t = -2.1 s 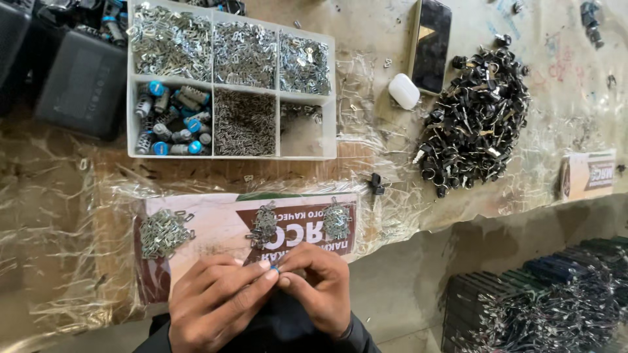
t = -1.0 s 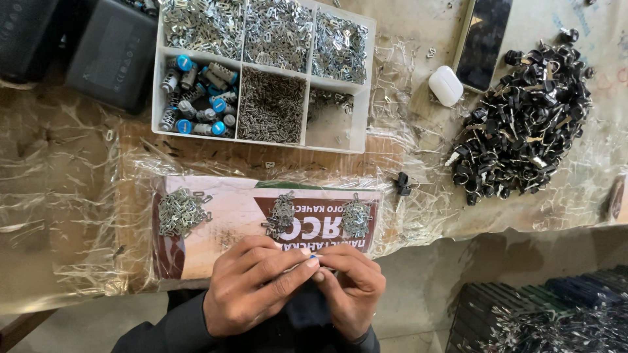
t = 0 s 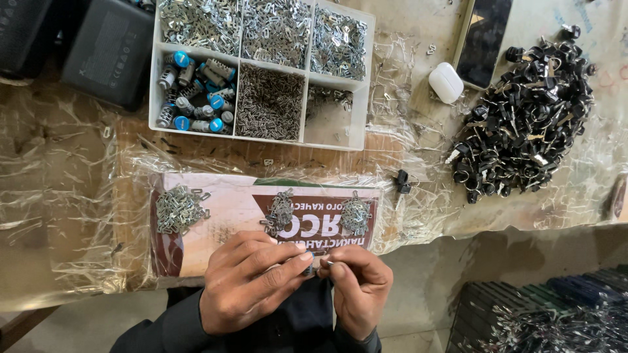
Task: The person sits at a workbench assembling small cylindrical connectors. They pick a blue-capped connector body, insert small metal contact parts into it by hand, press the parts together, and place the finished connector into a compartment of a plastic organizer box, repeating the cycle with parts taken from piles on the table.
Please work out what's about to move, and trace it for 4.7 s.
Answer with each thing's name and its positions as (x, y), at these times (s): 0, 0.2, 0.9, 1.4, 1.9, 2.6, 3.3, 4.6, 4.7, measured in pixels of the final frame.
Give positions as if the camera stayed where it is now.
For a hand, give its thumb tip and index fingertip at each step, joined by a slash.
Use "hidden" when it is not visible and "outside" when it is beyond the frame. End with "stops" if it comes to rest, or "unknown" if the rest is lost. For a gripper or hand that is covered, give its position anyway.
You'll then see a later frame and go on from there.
blue-capped metal cylinder: (315, 265) (314, 264) (315, 269) (315, 266) (315, 264) (257, 264) (239, 265) (165, 253) (162, 262)
left hand: (300, 275)/(307, 257) (302, 276)/(306, 256) (300, 283)/(306, 263) (297, 276)/(306, 259) (297, 284)/(311, 268) (249, 275)/(236, 258) (240, 278)/(228, 256) (177, 270)/(144, 242) (176, 274)/(141, 245)
right hand: (336, 264)/(340, 253) (333, 261)/(333, 253) (321, 273)/(328, 269) (314, 272)/(320, 264) (312, 282)/(323, 270) (270, 283)/(279, 252) (277, 277)/(280, 275) (202, 254)/(216, 204) (192, 261)/(210, 199)

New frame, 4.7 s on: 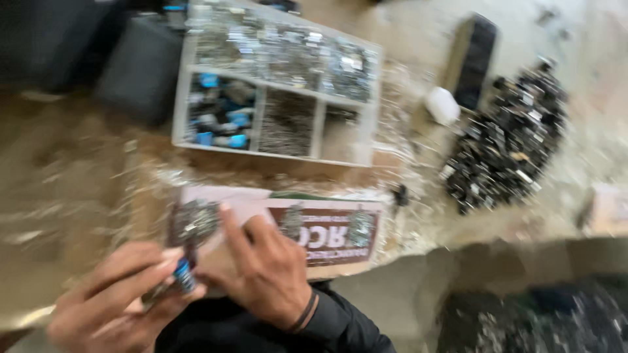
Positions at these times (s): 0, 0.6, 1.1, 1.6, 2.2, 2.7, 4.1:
blue-capped metal cylinder: (185, 276) (301, 284) (310, 282) (309, 285) (309, 278) (326, 284) (278, 264)
left hand: (197, 287)/(167, 260) (293, 301)/(295, 274) (303, 300)/(309, 271) (302, 295)/(311, 276) (307, 293)/(309, 266) (322, 298)/(327, 273) (277, 279)/(273, 249)
right hand: (209, 275)/(228, 215) (316, 276)/(319, 268) (315, 288)/(323, 285) (308, 296)/(314, 279) (306, 282)/(349, 248) (340, 281)/(347, 278) (293, 287)/(314, 257)

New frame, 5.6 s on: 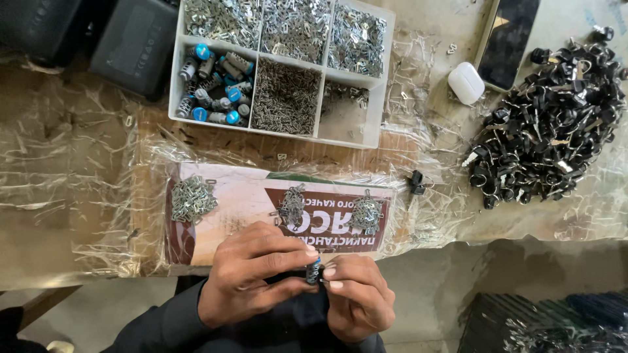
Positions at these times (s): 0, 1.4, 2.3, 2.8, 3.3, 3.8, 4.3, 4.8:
blue-capped metal cylinder: (313, 271) (316, 271) (315, 268) (307, 258) (308, 273) (308, 265) (309, 260) (306, 258)
left hand: (307, 287)/(311, 254) (312, 288)/(316, 257) (309, 284)/(311, 252) (296, 276)/(303, 253) (300, 286)/(301, 265) (301, 275)/(299, 256) (302, 268)/(302, 252) (299, 268)/(301, 246)
right hand: (323, 274)/(335, 278) (339, 268)/(350, 267) (327, 276)/(333, 252) (323, 274)/(336, 252) (309, 273)/(317, 264) (313, 270)/(316, 256) (315, 265)/(315, 254) (310, 266)/(312, 251)

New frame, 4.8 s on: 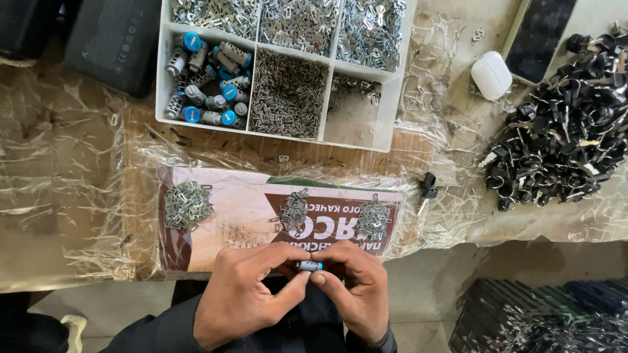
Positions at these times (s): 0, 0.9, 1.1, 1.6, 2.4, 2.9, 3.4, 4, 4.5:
blue-capped metal cylinder: (310, 266) (329, 272) (325, 278) (291, 166) (289, 130) (301, 141) (302, 140) (287, 180) (304, 263)
left hand: (303, 278)/(306, 256) (310, 288)/(319, 270) (311, 293)/(325, 263) (290, 188)/(289, 144) (290, 151)/(279, 107) (298, 159)/(286, 117) (293, 154)/(288, 117) (294, 203)/(273, 158) (301, 279)/(301, 246)
right hand: (314, 273)/(316, 258) (334, 279)/(340, 261) (338, 277)/(349, 256) (358, 145)/(375, 117) (319, 101)/(326, 100) (321, 140)/(317, 132) (314, 148)/(318, 137) (321, 257)/(333, 243) (309, 282)/(317, 279)

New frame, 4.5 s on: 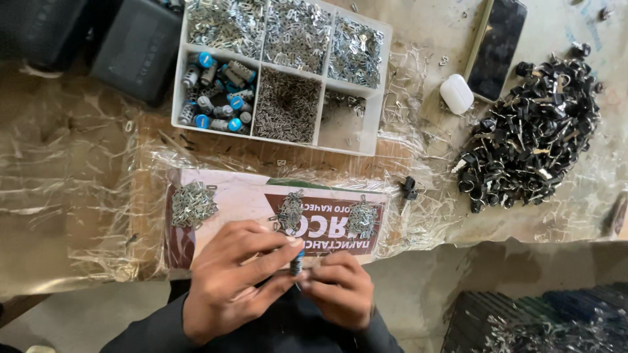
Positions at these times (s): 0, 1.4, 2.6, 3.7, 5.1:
blue-capped metal cylinder: (297, 262) (311, 266) (258, 238) (262, 242) (265, 238)
black-headed key set: (408, 189) (408, 189) (419, 195) (273, 258) (311, 258)
left hand: (294, 277)/(295, 245) (307, 275)/(314, 248) (236, 252)/(257, 231) (259, 253)/(262, 241) (250, 258)/(260, 230)
right hand: (300, 285)/(307, 281) (321, 269)/(322, 265) (404, 200)/(423, 191) (284, 263)/(290, 261) (310, 266)/(317, 252)

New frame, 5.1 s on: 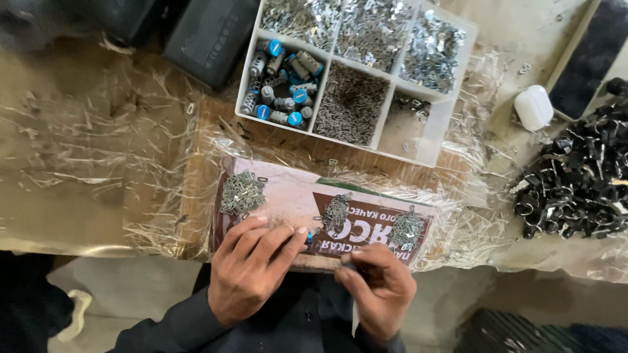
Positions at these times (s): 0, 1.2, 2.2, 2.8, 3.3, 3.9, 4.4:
blue-capped metal cylinder: (304, 237) (323, 275) hidden hidden hidden hidden hidden
black-headed key set: (349, 265) (345, 281) hidden hidden hidden hidden hidden
black-headed key set: hidden hidden hidden hidden (473, 185) (460, 194) (466, 197)
left hand: (286, 255)/(300, 228) (318, 273)/(328, 266) (285, 198)/(286, 175) (293, 178)/(293, 162) (286, 181)/(291, 171) (287, 77)/(294, 57) (294, 107)/(310, 75)
right hand: (342, 270)/(352, 257) (344, 260)/(347, 254) (446, 173)/(458, 148) outside (463, 189)/(481, 176) (453, 188)/(457, 181) (467, 212)/(482, 203)

